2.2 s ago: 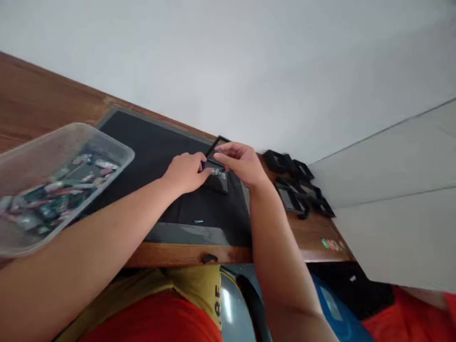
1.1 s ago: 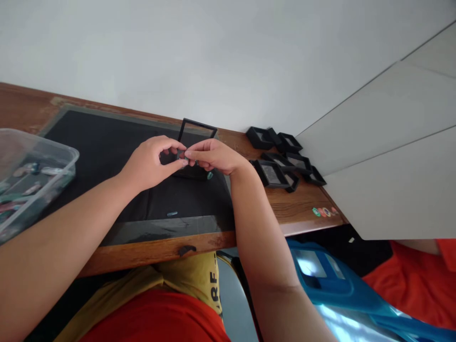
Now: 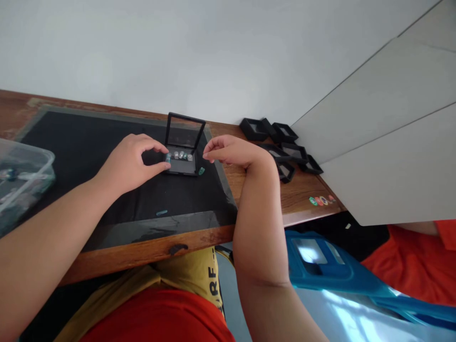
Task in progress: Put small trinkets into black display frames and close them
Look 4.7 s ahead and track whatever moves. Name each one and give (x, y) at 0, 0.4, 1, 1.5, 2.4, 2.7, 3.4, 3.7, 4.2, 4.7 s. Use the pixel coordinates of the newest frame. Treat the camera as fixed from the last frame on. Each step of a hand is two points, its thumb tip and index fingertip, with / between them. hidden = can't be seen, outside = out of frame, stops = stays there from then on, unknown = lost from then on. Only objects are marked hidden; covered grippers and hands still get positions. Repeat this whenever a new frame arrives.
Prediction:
green jeweled press-on nail: (202, 171) (201, 172) hidden hidden (172, 154) (169, 153) (171, 150) (167, 145) (162, 136) (163, 142)
left hand: (170, 162)/(167, 154) (170, 168)/(165, 162) (169, 168)/(164, 161) (169, 168)/(164, 161) (172, 163)/(171, 159) (171, 159)/(168, 162) (170, 154)/(166, 158) (171, 159)/(168, 162) (160, 142)/(159, 142) (161, 149)/(161, 146)
right hand: (205, 159)/(205, 160) (203, 178)/(208, 171) (201, 177)/(202, 171) (203, 171)/(205, 172) (173, 154)/(175, 155) (168, 154)/(170, 154) (170, 153)/(162, 147) (168, 151)/(163, 140) (164, 138)/(168, 136) (164, 148)/(158, 142)

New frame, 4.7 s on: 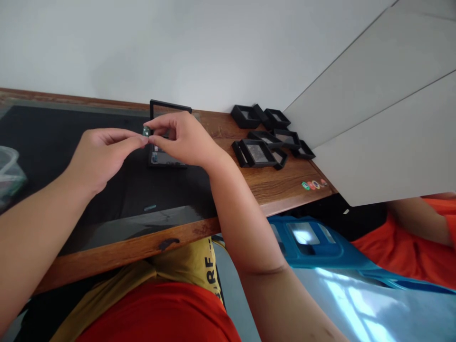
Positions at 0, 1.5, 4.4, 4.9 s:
green jeweled press-on nail: (147, 132) (161, 158) stops
right hand: (148, 139)/(141, 132) (168, 162)/(165, 159) (172, 88)/(176, 117) (168, 98)/(178, 123)

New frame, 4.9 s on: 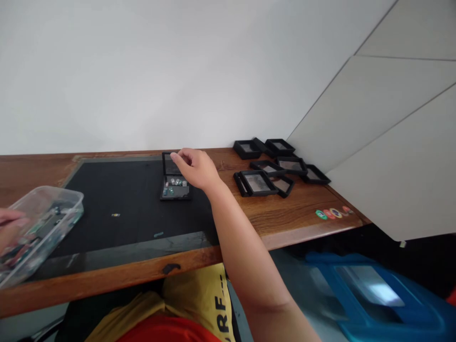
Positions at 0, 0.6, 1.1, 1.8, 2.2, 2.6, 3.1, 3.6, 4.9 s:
gray press-on nail: hidden hidden (161, 172) (161, 171) (162, 174) (166, 173) (175, 189) stops
right hand: (170, 153)/(179, 166) (164, 163)/(172, 171) (165, 177)/(160, 169) (161, 178)/(158, 170) (162, 179)/(157, 171) (164, 177)/(165, 171) (176, 194)/(174, 187) (175, 196)/(175, 187) (177, 177)/(176, 175)

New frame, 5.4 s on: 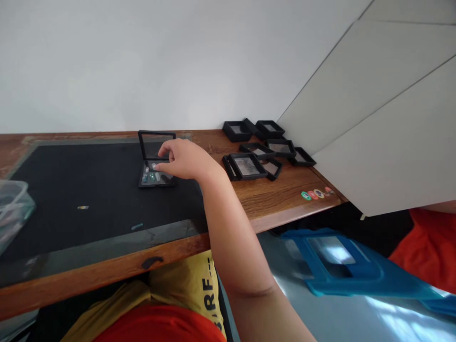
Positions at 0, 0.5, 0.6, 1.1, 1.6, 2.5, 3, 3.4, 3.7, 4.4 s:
gray press-on nail: hidden (133, 162) (143, 168) (140, 169) (150, 163) (162, 173) stops
dark teal decorated press-on nail: hidden (128, 164) (140, 168) stops
right hand: (157, 167)/(159, 157) (158, 170)/(159, 161) (156, 176)/(157, 165) (141, 169)/(145, 170) (151, 158)/(153, 164) (166, 170)/(166, 172) (168, 176)/(164, 175) (168, 175)/(164, 175) (167, 177)/(163, 176) (145, 164)/(147, 166)

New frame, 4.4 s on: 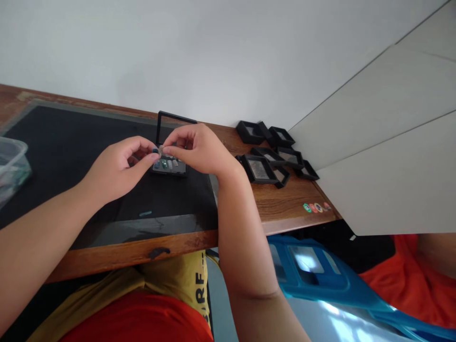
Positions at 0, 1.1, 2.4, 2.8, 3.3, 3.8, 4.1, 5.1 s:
small pale jeweled press-on nail: (161, 149) (183, 165) (182, 165) (183, 165) (181, 166) hidden hidden hidden
right hand: (163, 149)/(164, 152) (187, 164)/(186, 166) (191, 166)/(181, 164) (189, 167)/(183, 166) (186, 169)/(183, 167) (157, 156)/(153, 147) (154, 154)/(152, 153) (153, 140)/(156, 144)

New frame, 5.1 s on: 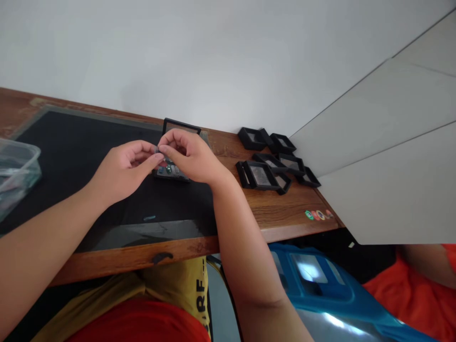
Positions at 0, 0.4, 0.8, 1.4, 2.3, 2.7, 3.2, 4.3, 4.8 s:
dark teal decorated press-on nail: (158, 150) (160, 151) (160, 149) (160, 151) (155, 147) (151, 145) (147, 139) (148, 138) (139, 128)
left hand: (166, 156)/(163, 157) (166, 157)/(164, 156) (165, 157)/(162, 156) (160, 155)/(157, 153) (159, 152)/(156, 154) (157, 148)/(155, 148) (155, 142)/(153, 143) (152, 141)/(152, 144) (147, 131)/(143, 138)
right hand: (159, 147)/(161, 151) (157, 143)/(159, 147) (157, 137)/(158, 141) (160, 132)/(165, 137) (153, 138)/(158, 143) (151, 137)/(153, 141) (151, 136)/(142, 136) (144, 145)/(148, 132) (148, 167)/(147, 163)

